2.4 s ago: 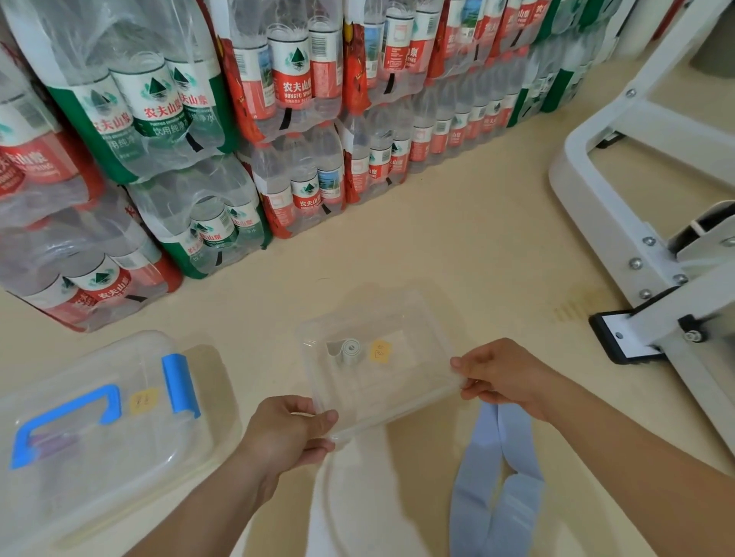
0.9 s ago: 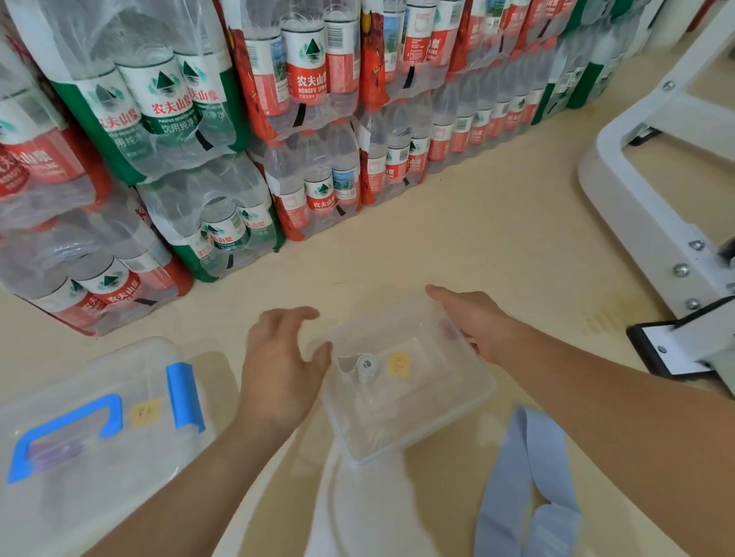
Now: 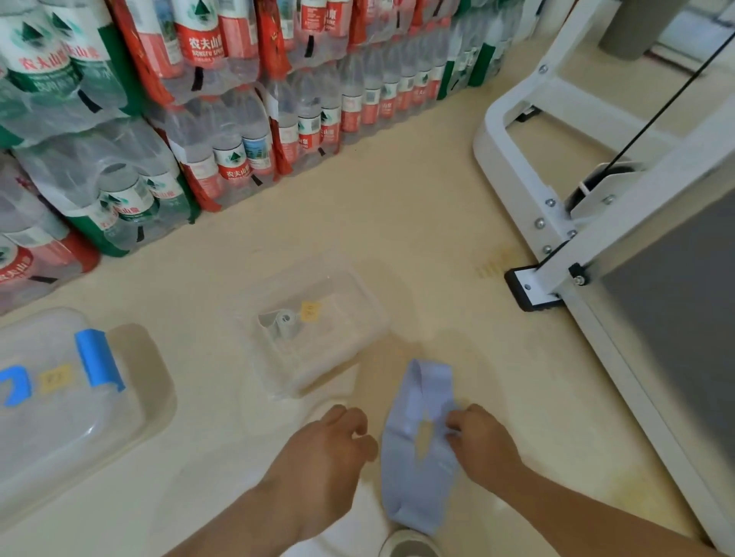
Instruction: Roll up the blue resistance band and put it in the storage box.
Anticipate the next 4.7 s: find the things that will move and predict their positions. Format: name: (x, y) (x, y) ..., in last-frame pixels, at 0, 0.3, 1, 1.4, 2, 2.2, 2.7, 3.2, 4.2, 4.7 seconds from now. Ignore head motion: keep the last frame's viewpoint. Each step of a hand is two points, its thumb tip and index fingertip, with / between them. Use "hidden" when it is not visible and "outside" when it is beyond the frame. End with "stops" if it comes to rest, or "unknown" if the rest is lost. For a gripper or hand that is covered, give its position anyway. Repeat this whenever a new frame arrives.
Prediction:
blue resistance band: (418, 442) (470, 484) hidden hidden hidden hidden hidden hidden hidden hidden
left hand: (332, 498)/(366, 480) (363, 468)/(396, 452) unknown
right hand: (452, 434)/(451, 439) (483, 419)/(481, 423) unknown

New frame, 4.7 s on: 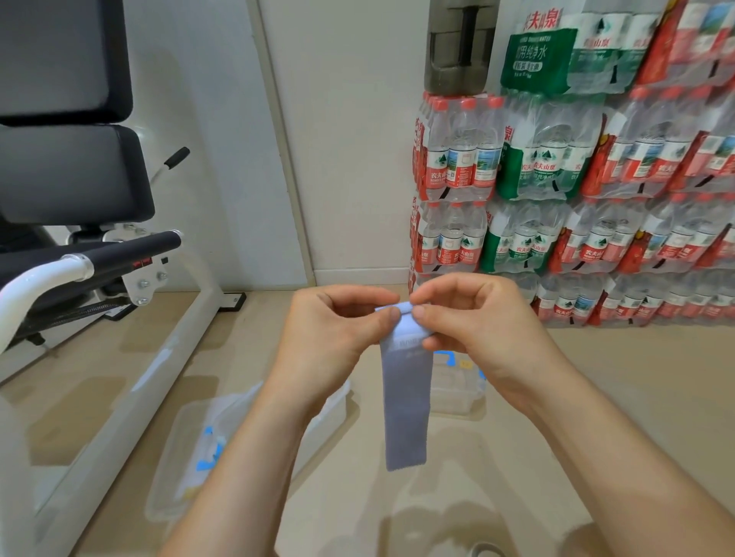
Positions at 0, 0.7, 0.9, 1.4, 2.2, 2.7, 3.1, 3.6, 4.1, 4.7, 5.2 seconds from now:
blue resistance band: (407, 382) (407, 391) (409, 389) (404, 374) (408, 364) (386, 366) (420, 365) (397, 361) (404, 359) (410, 361) (413, 360)
left hand: (396, 312)/(398, 297) (387, 316)/(401, 305) (384, 319)/(400, 308) (400, 306)/(405, 294) (393, 315)/(399, 287) (397, 304)/(394, 291) (394, 302)/(398, 298) (391, 317)/(388, 298) (399, 313)/(396, 298) (396, 318)/(390, 296) (391, 330)/(401, 305)
right hand: (414, 312)/(408, 303) (412, 319)/(407, 302) (422, 323)/(405, 311) (412, 307)/(406, 290) (415, 298)/(413, 285) (411, 297)/(403, 295) (417, 305)/(414, 292) (413, 312)/(405, 302) (415, 312)/(418, 293) (418, 307)/(417, 285) (412, 309)/(415, 297)

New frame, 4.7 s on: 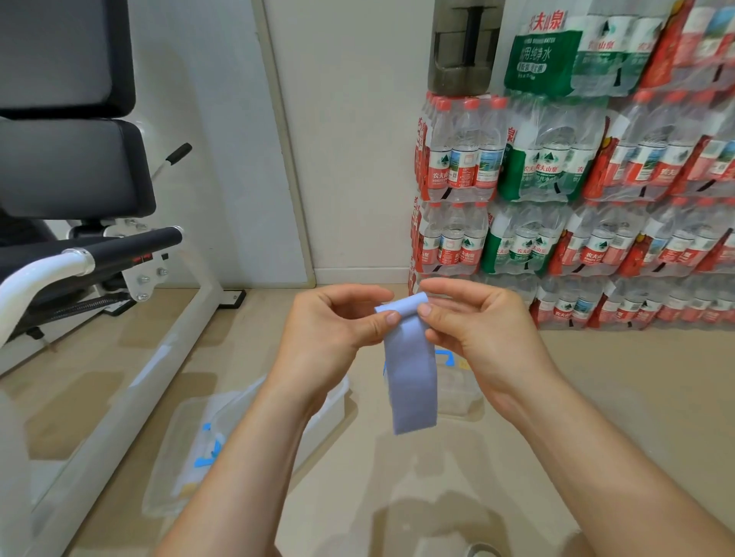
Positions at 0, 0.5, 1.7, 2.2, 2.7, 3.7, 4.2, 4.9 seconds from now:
blue resistance band: (410, 361) (413, 360) (408, 351) (403, 347) (405, 361) (423, 383) (415, 387) (405, 358)
left hand: (397, 317)/(391, 296) (391, 329)/(402, 304) (399, 308)/(402, 309) (399, 319)/(396, 298) (402, 332)/(397, 300) (421, 367)/(426, 307) (390, 401)/(420, 335) (403, 317)/(413, 320)
right hand: (419, 306)/(418, 285) (413, 308)/(416, 297) (421, 306)/(419, 289) (420, 293)/(403, 299) (419, 306)/(404, 309) (413, 313)/(403, 284) (398, 359)/(385, 330) (412, 315)/(411, 307)

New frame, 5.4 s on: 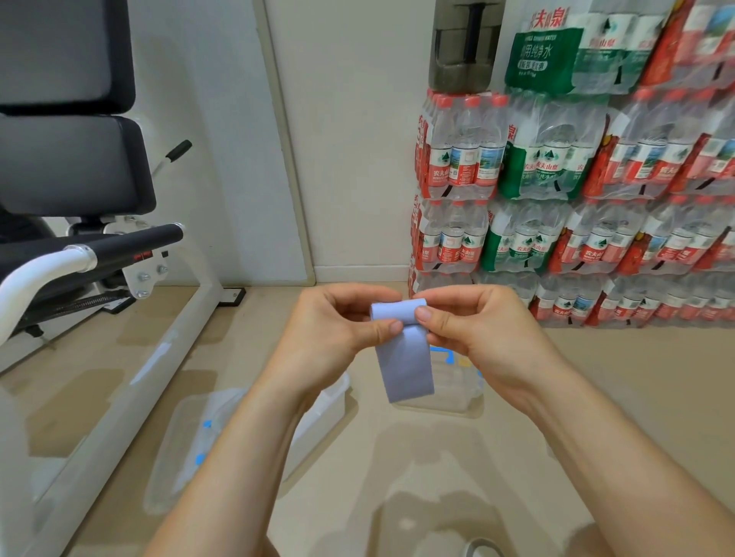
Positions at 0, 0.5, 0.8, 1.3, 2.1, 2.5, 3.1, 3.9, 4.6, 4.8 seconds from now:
blue resistance band: (402, 345) (396, 343) (401, 349) (396, 342) (424, 351) (423, 376) (417, 370) (420, 352) (422, 365) (422, 348)
left hand: (400, 327)/(398, 299) (391, 316)/(389, 296) (396, 320)/(396, 300) (394, 317)/(388, 299) (429, 379)/(437, 300) (409, 400)/(441, 321) (428, 392)/(438, 330) (434, 382)/(438, 309) (411, 394)/(438, 290) (424, 371)/(431, 307)
right hand: (415, 313)/(412, 299) (415, 304)/(407, 294) (414, 324)/(410, 302) (407, 314)/(400, 297) (420, 321)/(404, 300) (409, 335)/(391, 339) (418, 333)/(394, 314) (425, 324)/(396, 302) (418, 331)/(403, 345) (421, 325)/(399, 313)

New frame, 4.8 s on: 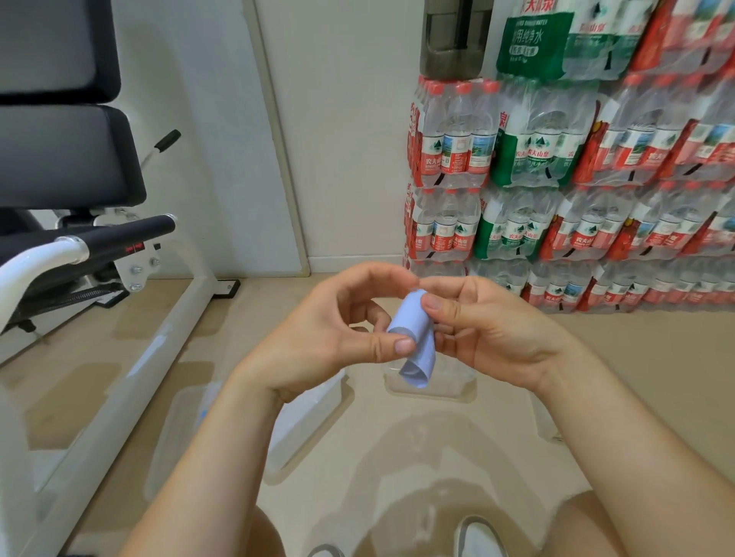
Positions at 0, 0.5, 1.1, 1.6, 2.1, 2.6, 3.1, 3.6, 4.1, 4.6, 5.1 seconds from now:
blue resistance band: (413, 331) (402, 341) (405, 315) (404, 312) (405, 293) (420, 292) (400, 291) (403, 311) (410, 330) (421, 347) (322, 257)
left hand: (415, 351)/(421, 290) (415, 363)/(427, 318) (396, 306)/(400, 304) (394, 297)/(389, 287) (392, 306)/(415, 305) (418, 306)/(421, 284) (407, 284)/(397, 289) (403, 300)/(392, 271) (445, 355)/(439, 281) (411, 347)/(417, 314) (312, 255)/(325, 252)
right hand: (412, 308)/(391, 298) (394, 328)/(394, 315) (418, 320)/(408, 302) (411, 323)/(399, 281) (411, 283)/(402, 272) (417, 282)/(422, 279) (412, 264)/(387, 278) (399, 285)/(392, 272) (393, 308)/(389, 289) (399, 334)/(378, 283) (325, 255)/(319, 244)

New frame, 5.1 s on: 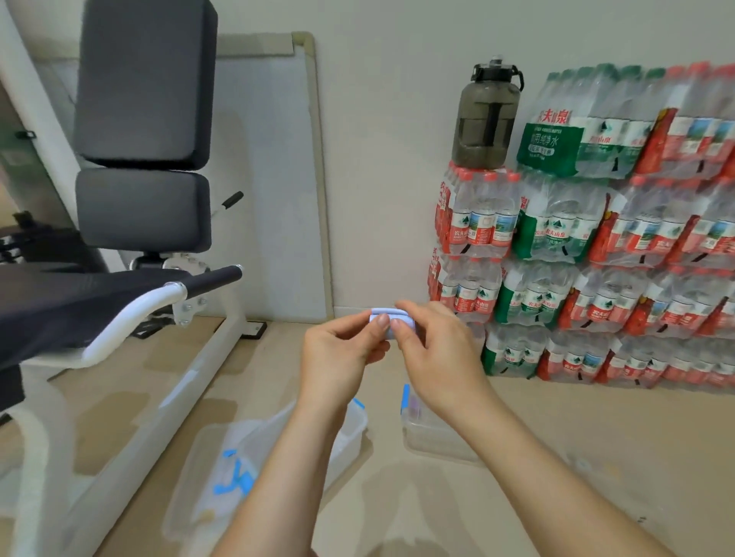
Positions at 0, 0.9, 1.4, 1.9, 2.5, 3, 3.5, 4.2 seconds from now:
blue resistance band: (390, 318) (323, 432) (355, 436) (311, 492) (301, 490) (300, 486) (300, 486) (304, 494)
large clear storage box with blue latches: (301, 448) (301, 448) (340, 480) (351, 471) (353, 468) stops
left hand: (384, 316)/(393, 314) (308, 461)/(309, 455) (335, 537)/(347, 521) (288, 491)/(289, 469) (289, 492)/(292, 466) (288, 494)/(291, 467) (289, 494)/(294, 464) (283, 489)/(281, 461)
right hand: (394, 317)/(386, 306) (326, 423)/(323, 422) (357, 433)/(351, 431) (316, 489)/(304, 491) (298, 491)/(299, 481) (297, 488)/(298, 484) (299, 490)/(299, 485) (305, 481)/(308, 487)

